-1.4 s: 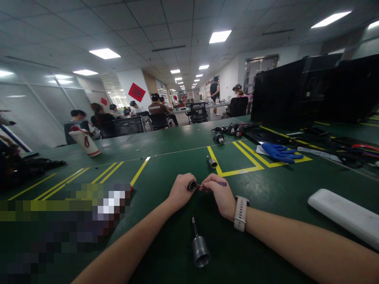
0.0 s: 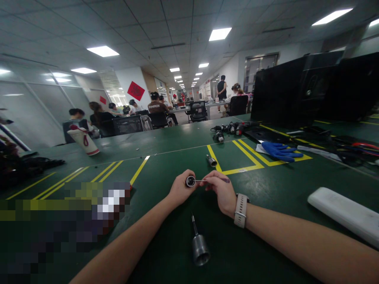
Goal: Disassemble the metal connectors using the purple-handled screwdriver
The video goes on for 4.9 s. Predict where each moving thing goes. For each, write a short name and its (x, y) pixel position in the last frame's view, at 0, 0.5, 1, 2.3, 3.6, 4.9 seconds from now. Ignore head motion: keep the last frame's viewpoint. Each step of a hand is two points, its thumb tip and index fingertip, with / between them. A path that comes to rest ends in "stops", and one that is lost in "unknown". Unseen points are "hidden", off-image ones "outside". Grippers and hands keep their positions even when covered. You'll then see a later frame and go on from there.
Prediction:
left hand: (199, 184)/(195, 181) (199, 185)/(197, 182) (203, 188)/(198, 189) stops

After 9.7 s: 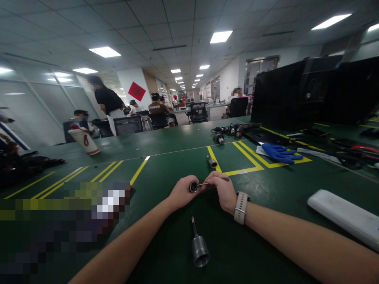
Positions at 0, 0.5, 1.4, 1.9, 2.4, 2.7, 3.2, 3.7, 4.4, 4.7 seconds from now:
purple-handled screwdriver: (213, 182) (212, 182) (213, 183) (213, 183) (213, 180) (212, 181) (211, 181) (212, 181) (212, 179) (213, 175)
cylindrical metal connector: (194, 187) (194, 189) (194, 189) (195, 191) (192, 184) (192, 184) (191, 184) (189, 182) (186, 179) (185, 179)
left hand: (204, 188)/(198, 190) (204, 191)/(199, 192) (204, 193)/(200, 193) (204, 195)/(200, 194) (204, 189)/(197, 187) (202, 186)/(197, 187) (203, 187)/(197, 188) (202, 186)/(196, 186) (197, 181)/(192, 181) (196, 179)/(191, 179)
right hand: (209, 181)/(206, 184) (208, 182)/(206, 185) (210, 182)/(207, 186) (209, 182)/(207, 186) (213, 178)/(211, 182) (207, 180)/(205, 182) (206, 180)/(204, 182) (206, 179)/(205, 181) (208, 178)/(207, 180) (207, 172)/(205, 173)

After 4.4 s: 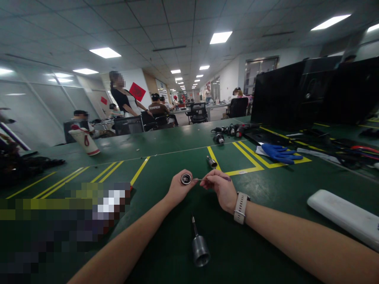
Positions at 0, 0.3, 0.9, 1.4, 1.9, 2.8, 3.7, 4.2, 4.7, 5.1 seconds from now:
purple-handled screwdriver: (213, 179) (213, 175) (204, 185) (211, 172) (238, 152) (235, 154) (226, 159) (209, 180) (205, 184) (205, 183)
cylindrical metal connector: (186, 179) (185, 179) (196, 186) (202, 172) (233, 154) (233, 159) stops
cylindrical metal connector: (200, 247) (200, 247) (200, 247) (200, 247) (200, 247) (200, 247) (204, 217) (198, 185) (196, 185) (194, 185)
left hand: (197, 181)/(192, 181) (196, 179)/(191, 179) (197, 193)/(200, 182) (203, 192)/(200, 169) (205, 190)/(202, 168) (203, 186)/(200, 170) (199, 228)/(211, 220) (199, 187)/(202, 185) stops
right hand: (208, 178)/(207, 180) (207, 172)/(205, 173) (196, 194)/(198, 187) (203, 178)/(204, 174) (232, 155)/(235, 152) (230, 160)/(233, 156) (221, 163)/(220, 160) (206, 183)/(203, 181) (201, 188)/(199, 186) (200, 185)/(199, 187)

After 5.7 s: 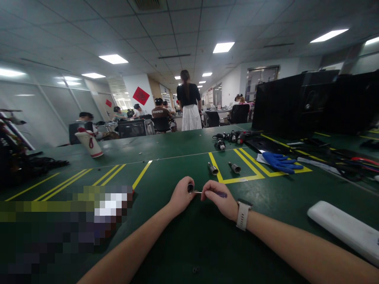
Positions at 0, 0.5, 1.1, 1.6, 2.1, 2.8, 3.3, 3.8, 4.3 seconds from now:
purple-handled screwdriver: (210, 193) (209, 192) (211, 190) (210, 192) (210, 192) (211, 192) (210, 190) (193, 233) (195, 240)
cylindrical metal connector: (190, 188) (192, 188) (191, 189) (192, 190) (192, 190) (192, 190) (190, 188) (183, 182) (161, 190)
left hand: (196, 191)/(194, 187) (200, 193)/(198, 190) (199, 192)/(197, 191) (201, 193)/(197, 192) (202, 193)/(198, 192) (200, 193)/(197, 192) (200, 191)/(196, 191) (193, 182)/(187, 184) (173, 189)/(168, 187)
right hand: (206, 191)/(204, 197) (203, 191)/(200, 196) (203, 190)/(201, 194) (203, 191)/(201, 196) (203, 190)/(201, 195) (203, 190)/(201, 196) (204, 189)/(200, 195) (183, 251)/(185, 242) (193, 252)/(182, 245)

